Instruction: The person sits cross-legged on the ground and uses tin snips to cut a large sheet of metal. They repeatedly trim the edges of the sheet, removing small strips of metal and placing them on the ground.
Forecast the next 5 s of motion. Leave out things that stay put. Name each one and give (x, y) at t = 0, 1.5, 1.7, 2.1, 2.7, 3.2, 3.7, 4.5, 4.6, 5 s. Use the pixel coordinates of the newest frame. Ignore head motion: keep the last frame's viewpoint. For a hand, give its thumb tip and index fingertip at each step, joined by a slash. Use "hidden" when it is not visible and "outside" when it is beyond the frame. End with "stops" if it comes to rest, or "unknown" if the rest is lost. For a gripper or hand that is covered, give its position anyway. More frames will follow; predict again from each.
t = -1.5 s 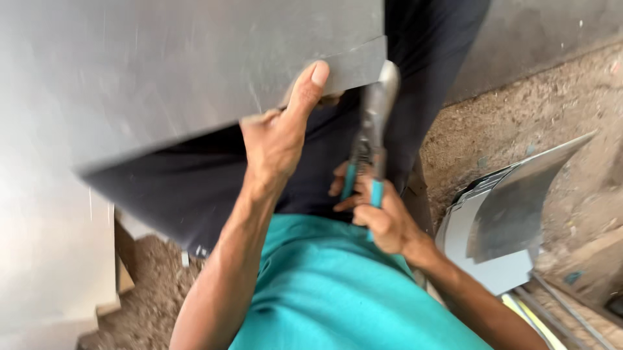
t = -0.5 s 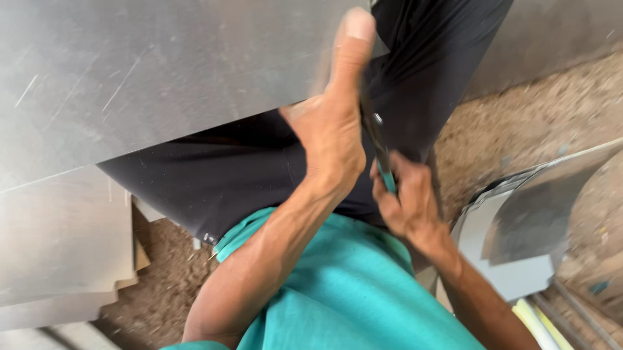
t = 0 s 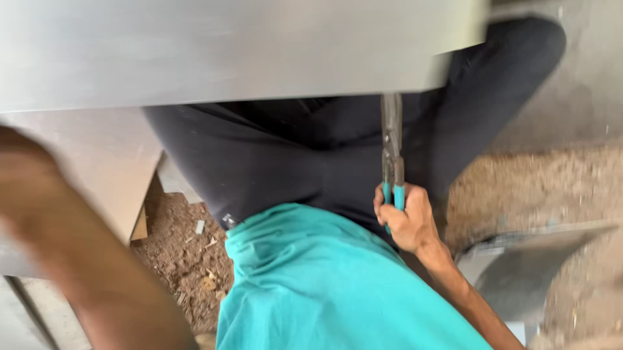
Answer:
tin snips with teal handles: (391, 160) (371, 158) (416, 166) (396, 142) (390, 144) (395, 154) (308, 144) (312, 131) (314, 129) (398, 163)
large metal sheet: hidden (277, 31) (253, 54) (234, 69) (228, 62) (217, 51) (351, 12) (348, 16) (324, 25) (252, 53)
right hand: (383, 205)/(377, 206) (380, 208)/(358, 177) (390, 228)/(378, 185) (381, 212)/(369, 168) (400, 189)/(400, 182) (385, 202)/(382, 201) (327, 217)/(305, 180) (333, 194)/(326, 192) (341, 195)/(332, 189) (383, 228)/(369, 188)

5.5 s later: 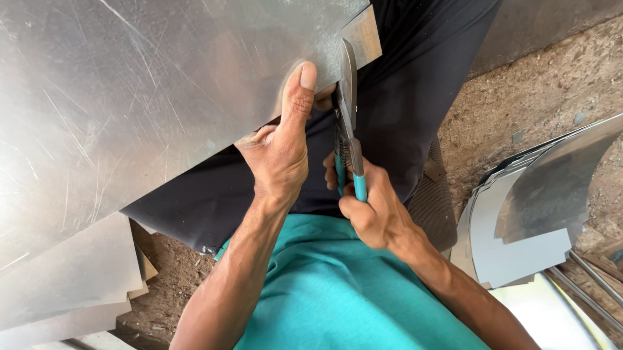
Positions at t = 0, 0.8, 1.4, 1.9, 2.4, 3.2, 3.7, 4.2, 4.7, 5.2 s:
tin snips with teal handles: (348, 131) (338, 107) (187, 221) (284, 119) (275, 139) (244, 133) (250, 112) (368, 122) (351, 119) (346, 112)
large metal sheet: (156, 87) (69, 79) outside (28, 260) stops
large metal sheet: hidden hidden outside outside outside outside outside (152, 56) (151, 76) (125, 70)
left hand: (308, 85)/(301, 69) (81, 147)/(98, 151) outside outside (94, 129)/(97, 104) (93, 134)/(100, 117) outside/(12, 66) (308, 63)/(302, 51) (313, 69)/(310, 59) (261, 53)/(259, 46)
right hand: (349, 202)/(334, 174) (350, 181)/(331, 173) (248, 250)/(251, 248) (316, 178)/(307, 175) (316, 205)/(289, 178) (279, 210)/(249, 166) (290, 179)/(284, 173) (367, 203)/(341, 157) (348, 196)/(328, 157) (369, 166)/(368, 158)

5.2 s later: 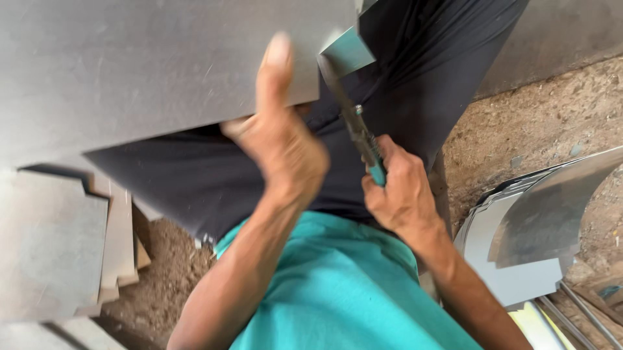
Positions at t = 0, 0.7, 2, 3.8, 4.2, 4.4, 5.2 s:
tin snips with teal handles: (356, 124) (314, 141) (315, 147) (369, 143) (277, 144) (255, 138) (301, 145)
large metal sheet: (156, 63) outside outside (152, 46) outside outside outside
left hand: (295, 58)/(292, 52) (120, 133)/(118, 113) (144, 64)/(184, 84) outside (148, 124)/(150, 106) (135, 120)/(140, 102) (105, 51)/(133, 57)
right hand: (373, 178)/(373, 169) (333, 203)/(322, 188) (343, 203)/(321, 182) (364, 191)/(360, 189) (302, 217)/(279, 183) (281, 211)/(255, 170) (330, 202)/(314, 181)

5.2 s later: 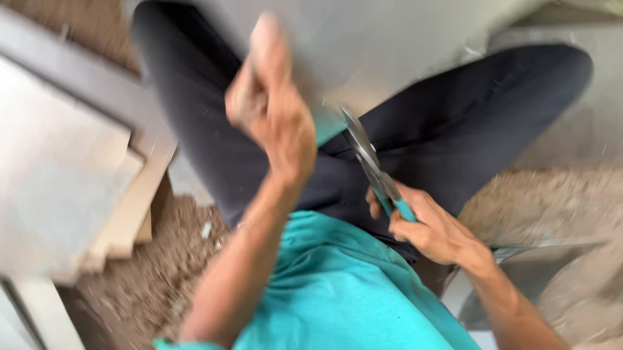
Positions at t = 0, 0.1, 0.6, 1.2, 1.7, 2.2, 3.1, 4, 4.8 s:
tin snips with teal handles: (375, 167) (410, 184) (429, 159) (426, 149) (411, 160) (357, 163) (351, 148) (432, 170) (399, 150)
large metal sheet: (360, 34) (286, 40) (273, 72) (278, 52) (257, 56) (419, 45) hidden (294, 51) (214, 62)
left hand: (286, 38)/(296, 51) (346, 72)/(353, 74) (427, 110)/(422, 99) (435, 82)/(423, 73) (260, 107)/(249, 88) (280, 121)/(282, 111) unknown
right hand: (393, 225)/(375, 202) (411, 238)/(389, 203) (414, 227)/(401, 180) (442, 195)/(443, 193) (417, 213)/(412, 209) (367, 233)/(342, 191) (374, 212)/(360, 200) (409, 228)/(398, 204) (395, 217)/(376, 206)

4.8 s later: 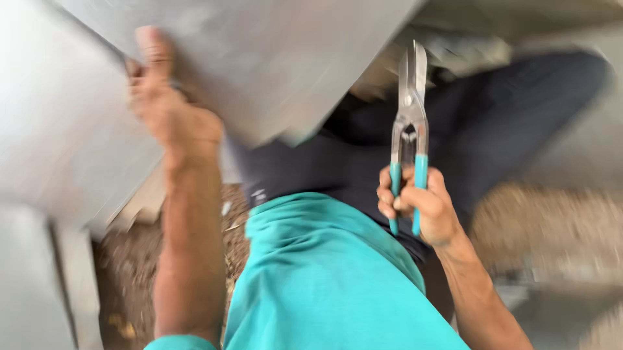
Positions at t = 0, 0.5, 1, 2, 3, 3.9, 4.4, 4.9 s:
tin snips with teal handles: (410, 134) (262, 169) (385, 135) (357, 128) (436, 156) (444, 164) (389, 158) (367, 155)
large metal sheet: (253, 44) (136, 131) stops
large metal sheet: hidden outside outside (426, 19) (304, 55) (287, 47) (389, 39) (432, 33)
left hand: (147, 32)/(157, 38) outside outside (298, 82)/(303, 77) (445, 87)/(440, 87) (437, 90)/(421, 87) (249, 80)/(234, 64) (305, 80)/(311, 75)
right hand: (402, 198)/(385, 189) (290, 216)/(282, 216) (383, 194)/(376, 185) (363, 191)/(348, 165) (416, 217)/(405, 179) (438, 207)/(434, 202) (391, 209)/(381, 196) (368, 215)/(349, 176)

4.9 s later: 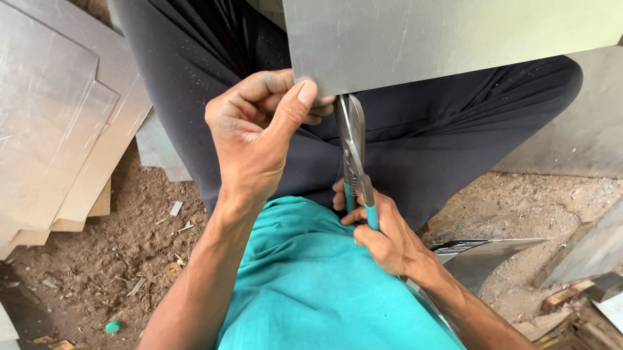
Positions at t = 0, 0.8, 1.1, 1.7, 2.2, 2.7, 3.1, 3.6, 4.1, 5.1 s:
tin snips with teal handles: (356, 165) (352, 136) (430, 184) (417, 164) (432, 180) (410, 169) (355, 159) (358, 144) (389, 179) (408, 154)
large metal sheet: (438, 34) (438, 49) (364, 28) (362, 37) (352, 22) (399, 21) (442, 20) (428, 23) (348, 27) (321, 37)
left hand: (304, 92)/(309, 82) outside/(295, 25) (422, 90)/(396, 116) (441, 120)/(432, 112) (495, 112)/(466, 87) unknown
right hand: (358, 234)/(334, 186) (365, 202)/(356, 198) (404, 237)/(389, 195) (392, 219)/(383, 198) (415, 223)/(411, 216) (394, 213)/(386, 209) (361, 233)/(334, 188) (367, 211)/(353, 191) (396, 226)/(373, 189) (397, 208)/(393, 201)

